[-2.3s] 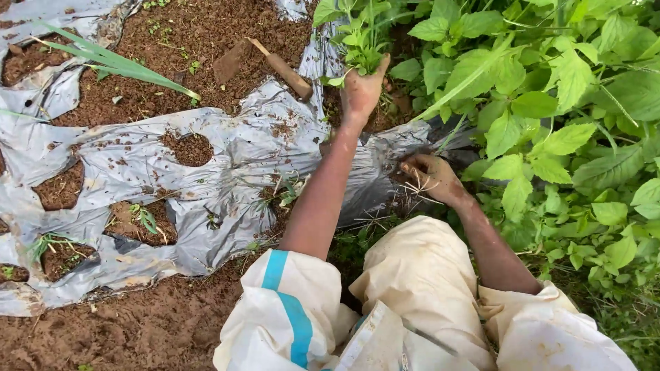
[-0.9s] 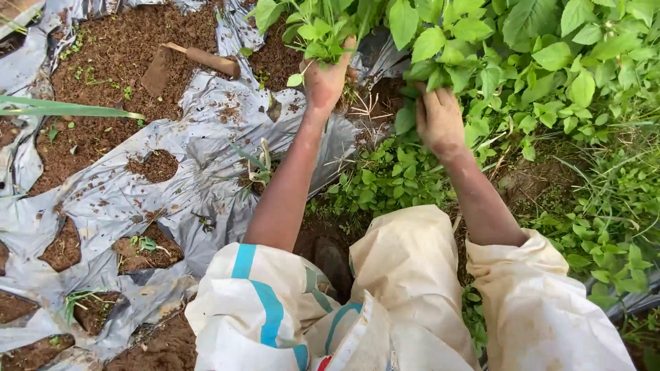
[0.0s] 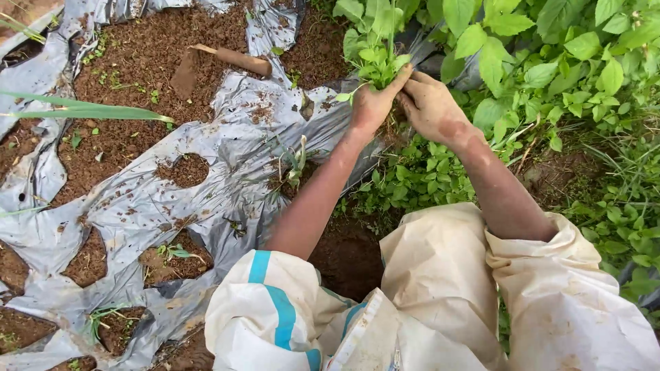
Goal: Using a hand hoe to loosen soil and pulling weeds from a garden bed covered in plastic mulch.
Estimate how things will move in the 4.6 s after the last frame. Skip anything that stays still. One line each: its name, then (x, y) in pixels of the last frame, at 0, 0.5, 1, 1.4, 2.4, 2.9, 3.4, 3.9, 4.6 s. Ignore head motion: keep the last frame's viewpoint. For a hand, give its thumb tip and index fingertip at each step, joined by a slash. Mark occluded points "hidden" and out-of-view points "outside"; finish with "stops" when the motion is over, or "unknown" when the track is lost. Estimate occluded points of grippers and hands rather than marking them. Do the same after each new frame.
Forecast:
bunch of leafy green weeds: (378, 64) (356, 87) (366, 101) (350, 120) (342, 117) (346, 114) (339, 119) (346, 87) (342, 143)
left hand: (404, 80)/(394, 99) (376, 108)/(372, 119) (382, 118)/(373, 133) (362, 137)/(367, 140) (354, 139)/(363, 138) (358, 139)/(367, 138) (366, 132)/(357, 153) (363, 84)/(368, 103) (349, 164)/(338, 169)
right hand: (405, 94)/(408, 101) (430, 155)/(438, 140) (425, 93)/(417, 68) (445, 66)/(447, 51) (449, 50)/(449, 57) (483, 87)/(476, 94) (391, 121)/(385, 116) (421, 59)/(412, 57) (374, 205)/(357, 208)

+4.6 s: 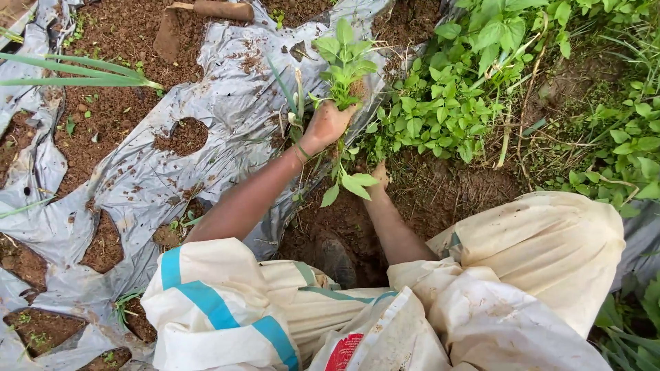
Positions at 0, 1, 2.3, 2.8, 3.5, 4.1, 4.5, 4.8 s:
bunch of leafy green weeds: (344, 91) (340, 135) (336, 132) (335, 119) (337, 127) (342, 128) stops
left hand: (355, 111)/(344, 121) (355, 151)/(341, 150) (346, 145)/(332, 142) (345, 130)/(341, 141) (349, 138)/(342, 149) stops
right hand: (387, 161)/(370, 167) (349, 169)/(347, 174) (366, 159)/(371, 155) (371, 152)/(369, 163) (381, 152)/(386, 157) (358, 167)/(364, 177) (377, 134)/(385, 147) (403, 160)/(403, 163)

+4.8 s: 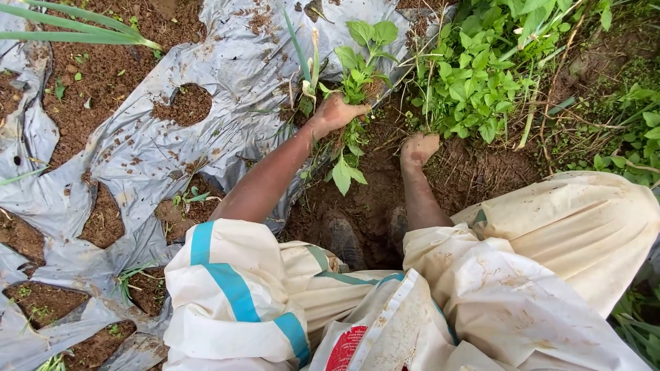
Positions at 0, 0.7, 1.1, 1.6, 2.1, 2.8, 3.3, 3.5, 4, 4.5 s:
bunch of leafy green weeds: (357, 91) (356, 99) (362, 75) (357, 83) (352, 89) (365, 85) (371, 85) (377, 85) (385, 78) (359, 83)
left hand: (366, 108)/(358, 120) (379, 84)/(361, 96) (379, 75)/(358, 71) (371, 83)/(346, 74) (368, 93)/(338, 91) (370, 70)/(358, 82) (381, 94)/(357, 98) (373, 87)/(360, 92) (365, 82)/(381, 90) (353, 95)/(355, 104)
right hand: (415, 133)/(415, 136) (362, 133)/(369, 111) (399, 125)/(412, 114) (383, 123)/(382, 122) (379, 116)/(382, 113) (359, 102)/(400, 80) (375, 100)/(398, 78) (402, 88)/(431, 72) (407, 93)/(399, 74) (348, 148)/(337, 131)

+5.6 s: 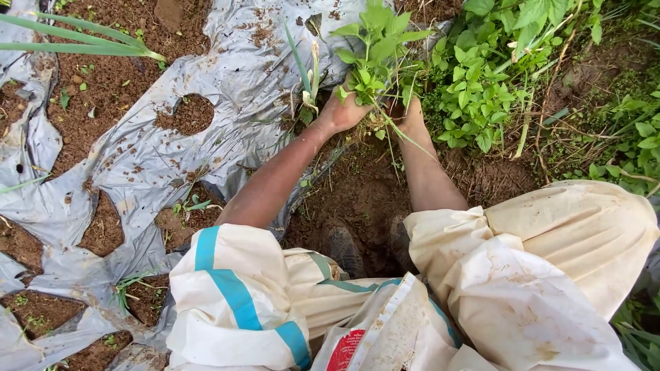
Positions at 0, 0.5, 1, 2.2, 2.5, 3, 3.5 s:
bunch of leafy green weeds: (373, 70) (388, 96) (370, 85) (398, 148) (403, 162) (412, 163) (393, 153)
left hand: (378, 102)/(369, 84) (395, 134)/(380, 116) (383, 118)/(369, 113) (372, 145)/(355, 141) (354, 144)/(344, 146) (378, 168)/(377, 177) (403, 170)/(385, 157)
right hand: (407, 105)/(391, 104) (401, 123)/(391, 128) (401, 138)/(400, 140) (318, 149)/(308, 129) (302, 126)/(297, 123) (330, 110)/(325, 94) (387, 86)/(388, 85)

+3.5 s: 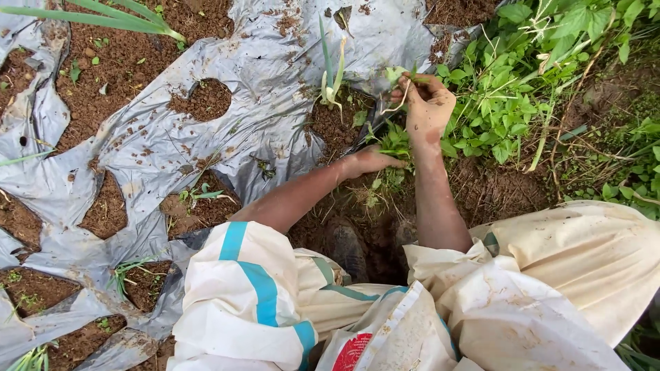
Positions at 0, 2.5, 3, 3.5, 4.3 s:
bunch of leafy green weeds: (397, 146) (430, 38) (426, 98) (461, 124) (440, 92)
left hand: (406, 163)/(389, 150) (454, 62)/(416, 60) (416, 115)/(437, 118) (423, 138)/(426, 128) (437, 120)/(409, 102)
right hand: (399, 77)/(401, 75) (528, 135)/(515, 147) (436, 152)/(417, 152) (439, 172)/(443, 166) (429, 174)/(426, 181)

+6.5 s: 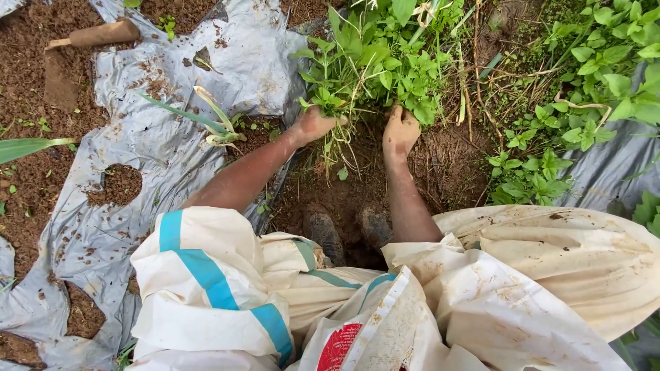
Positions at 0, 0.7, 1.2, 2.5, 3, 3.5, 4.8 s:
bunch of leafy green weeds: (337, 88) (346, 84) (348, 85) (353, 93) (353, 85) (348, 81) (354, 96)
left hand: (345, 116)/(340, 116) (348, 120)/(323, 109) (359, 110)/(345, 113) (361, 127)/(338, 118) (363, 116)/(341, 110) (363, 111)/(348, 105) (361, 130)/(339, 115)
right hand: (393, 103)/(384, 114) (418, 115)/(419, 111) (410, 116)/(410, 115) (440, 113)/(455, 114) (441, 112)/(443, 110) (458, 61)/(462, 63) (428, 106)/(439, 125)

